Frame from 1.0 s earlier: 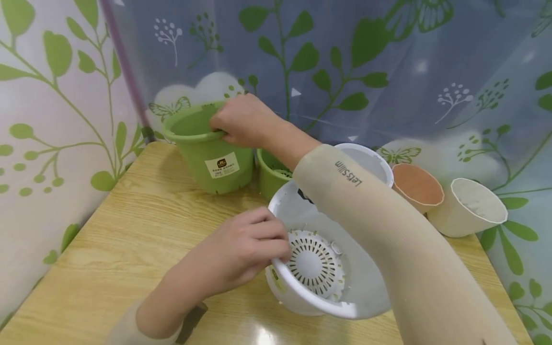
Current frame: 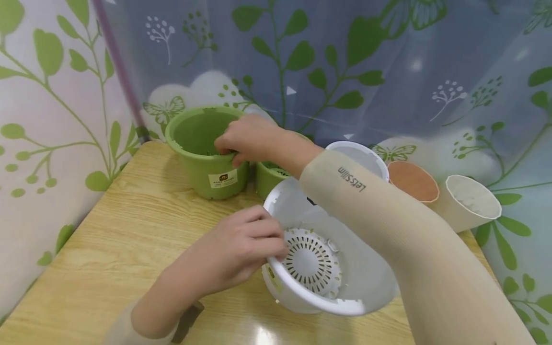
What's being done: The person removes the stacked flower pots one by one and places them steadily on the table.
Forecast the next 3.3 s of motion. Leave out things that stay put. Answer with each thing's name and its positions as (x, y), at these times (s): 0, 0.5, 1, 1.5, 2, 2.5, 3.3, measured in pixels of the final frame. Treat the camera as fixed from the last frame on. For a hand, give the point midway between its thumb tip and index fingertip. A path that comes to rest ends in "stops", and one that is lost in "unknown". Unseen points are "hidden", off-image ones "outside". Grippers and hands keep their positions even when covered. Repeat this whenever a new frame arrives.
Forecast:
large green flower pot: (210, 153) (224, 149) stops
large white flower pot: (326, 247) (333, 243) (339, 247) (341, 247) (301, 235) (269, 227) (245, 219)
left hand: (277, 247) (278, 249) (287, 255) (288, 255) (248, 249) (215, 243) (191, 234)
right hand: (237, 164) (265, 143) (357, 126) (418, 185) (407, 219) (406, 229) (403, 230)

